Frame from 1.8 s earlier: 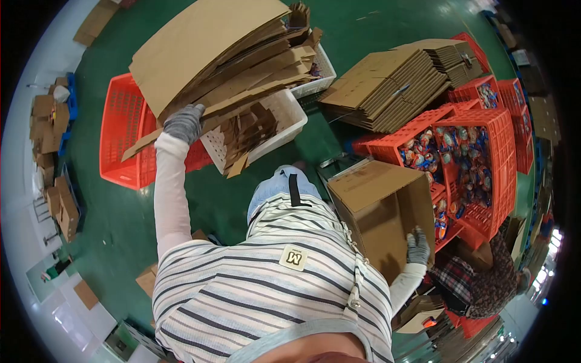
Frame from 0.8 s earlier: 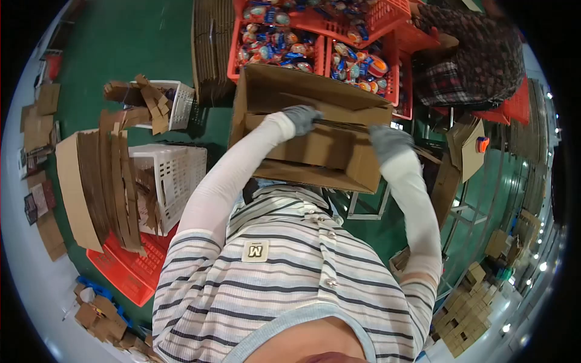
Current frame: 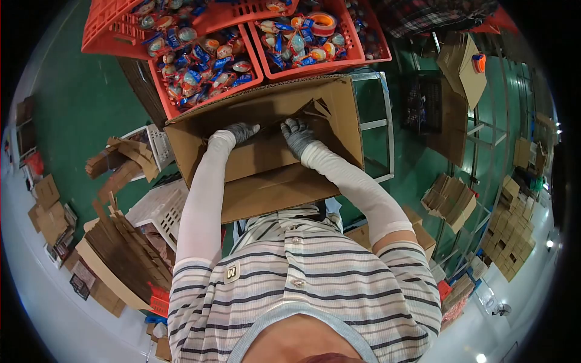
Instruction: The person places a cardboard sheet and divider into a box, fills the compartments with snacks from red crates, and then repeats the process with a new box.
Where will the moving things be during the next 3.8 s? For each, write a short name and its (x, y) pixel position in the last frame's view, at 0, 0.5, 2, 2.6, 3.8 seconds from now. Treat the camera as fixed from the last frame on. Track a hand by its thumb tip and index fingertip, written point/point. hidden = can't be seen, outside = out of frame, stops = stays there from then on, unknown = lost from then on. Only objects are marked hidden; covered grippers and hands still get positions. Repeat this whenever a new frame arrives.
cardboard grid divider: (272, 123) (278, 138) (267, 142) (274, 138) (267, 141)
left hand: (258, 127)/(251, 127) (252, 131)/(243, 121) (219, 131)/(218, 123) (223, 147)/(221, 140) (232, 176)/(231, 174)
right hand: (292, 140)/(284, 124) (310, 121)/(306, 117) (321, 141)/(320, 138) (322, 157)/(314, 148) (328, 152)/(322, 138)

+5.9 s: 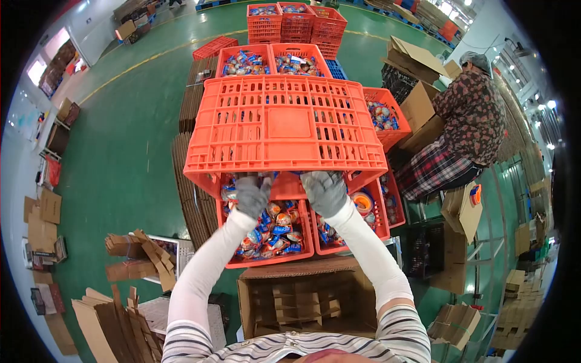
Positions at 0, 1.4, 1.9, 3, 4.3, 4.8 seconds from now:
red plastic crate: (286, 132) (276, 156) (283, 155) (265, 158) (244, 162) (244, 162)
wrapped egg snack: hidden hidden hidden (199, 237) (209, 233) (217, 232)
left hand: (267, 179)/(259, 161) (216, 204)/(206, 195) (216, 182)/(208, 173) (219, 211)/(211, 203) (185, 275)/(183, 275) (177, 259)/(175, 254)
right hand: (311, 185)/(311, 165) (297, 193)/(292, 183) (306, 190)/(302, 178) (291, 170)/(284, 161) (200, 238)/(201, 221) (209, 231)/(214, 221)

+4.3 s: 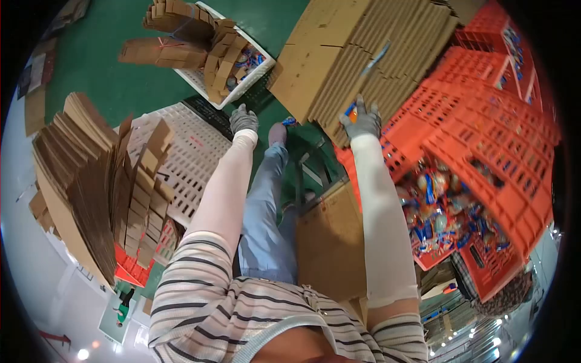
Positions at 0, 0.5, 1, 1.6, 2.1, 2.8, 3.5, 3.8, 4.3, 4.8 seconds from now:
wrapped egg snack: (350, 113) (355, 117) (355, 120) (356, 119) (355, 118) (354, 114) (392, 271) outside (346, 355) (367, 291)
pair of wrapped egg snacks: (243, 65) (243, 65) (243, 61) (248, 91) (253, 103) (259, 119) (308, 174) (343, 349) (343, 334) (353, 289)
left hand: (246, 108)/(241, 103) (244, 72)/(246, 64) (245, 57)/(241, 56) (244, 76)/(251, 77) (285, 134)/(284, 129) (256, 106)/(261, 102) (307, 206)/(357, 180) outside (349, 361)/(359, 350) (359, 304)/(365, 297)
right hand: (342, 115)/(361, 96) (351, 110)/(368, 107) (354, 110)/(367, 112) (352, 109)/(365, 111) (355, 108)/(365, 109) (353, 108)/(365, 110) (406, 250)/(418, 209) outside (360, 355)/(366, 350) (365, 294)/(373, 283)

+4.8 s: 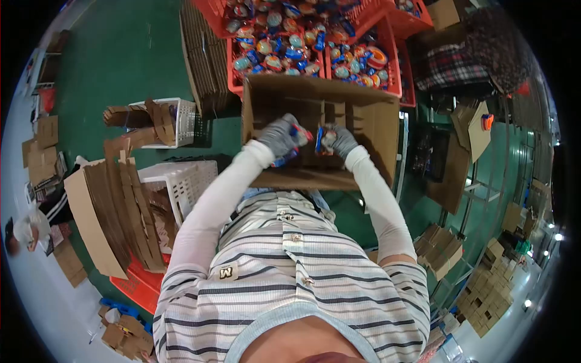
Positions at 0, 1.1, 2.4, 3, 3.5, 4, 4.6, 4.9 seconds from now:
pair of wrapped egg snacks: (295, 141) (288, 129) (288, 129) (288, 129) (288, 129) hidden hidden hidden
bunch of wrapped egg snacks: hidden hidden (294, 58) (293, 54) (303, 46) (301, 131) (295, 147) (295, 147)
left hand: (301, 139)/(295, 127) (226, 24)/(211, 21) (275, 22)/(270, 30) (292, 26)/(284, 34) (317, 26)/(308, 20) (310, 114)/(308, 100) (283, 96)/(289, 91) (259, 76)/(254, 71)
right hand: (323, 141)/(323, 129) (347, 35)/(368, 36) (310, 39)/(318, 41) (303, 29)/(306, 33) (324, 24)/(317, 28) (344, 99)/(321, 88) (347, 64)/(343, 66) (323, 87)/(325, 82)

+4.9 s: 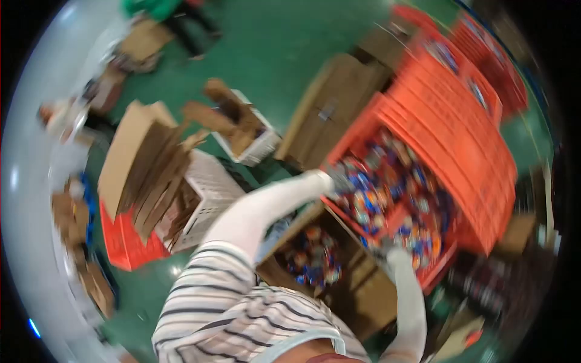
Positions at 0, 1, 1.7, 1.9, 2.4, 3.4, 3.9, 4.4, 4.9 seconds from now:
bunch of wrapped egg snacks: (368, 200) (365, 200) (364, 197) (363, 194) (385, 194) (336, 243) (333, 249) (321, 239) (321, 239)
wrapped egg snack: hidden hidden hidden hidden hidden (363, 298) (345, 316) hidden hidden
wrapped egg snack: hidden hidden hidden hidden hidden (321, 239) (340, 263) (349, 290) hidden
left hand: (339, 195)/(339, 185) (369, 192)/(369, 181) (370, 177)/(367, 179) (370, 179)/(363, 178) (395, 189)/(386, 170) (325, 249)/(327, 233) (338, 269)/(338, 256) (343, 299)/(351, 287) (346, 304)/(349, 297)
right hand: (373, 246)/(378, 240) (365, 196)/(371, 188) (389, 191)/(376, 186) (384, 187)/(373, 184) (387, 197)/(408, 190) (356, 273)/(358, 270) (339, 311)/(342, 303) (340, 297)/(347, 289) (332, 310)/(338, 299)

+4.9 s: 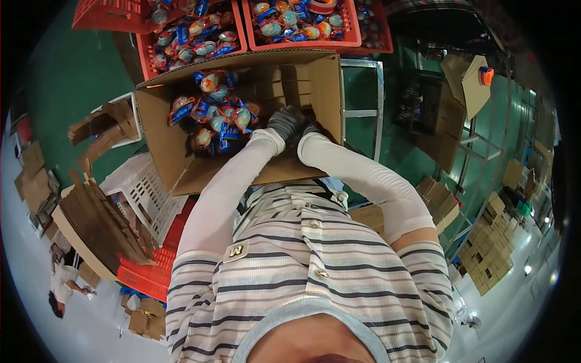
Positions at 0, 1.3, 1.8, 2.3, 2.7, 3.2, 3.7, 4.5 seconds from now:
wrapped egg snack: (211, 83) (212, 78) (214, 81) (222, 82) (232, 88) (233, 87) (295, 84) hidden
wrapped egg snack: (242, 117) (247, 118) (242, 114) (289, 100) (291, 99) (287, 101) hidden hidden
left hand: (301, 128)/(297, 119) (225, 83)/(203, 73) (225, 87)/(211, 74) (213, 86)/(222, 75) (234, 92)/(234, 79) (238, 92)/(235, 79) (293, 93)/(289, 79) (283, 91)/(284, 82)
right hand: (300, 145)/(295, 131) (238, 115)/(241, 111) (241, 129)/(245, 97) (292, 108)/(285, 89) (293, 96)/(295, 86) (290, 91)/(293, 88) (296, 109)/(304, 102) (288, 101)/(292, 95)

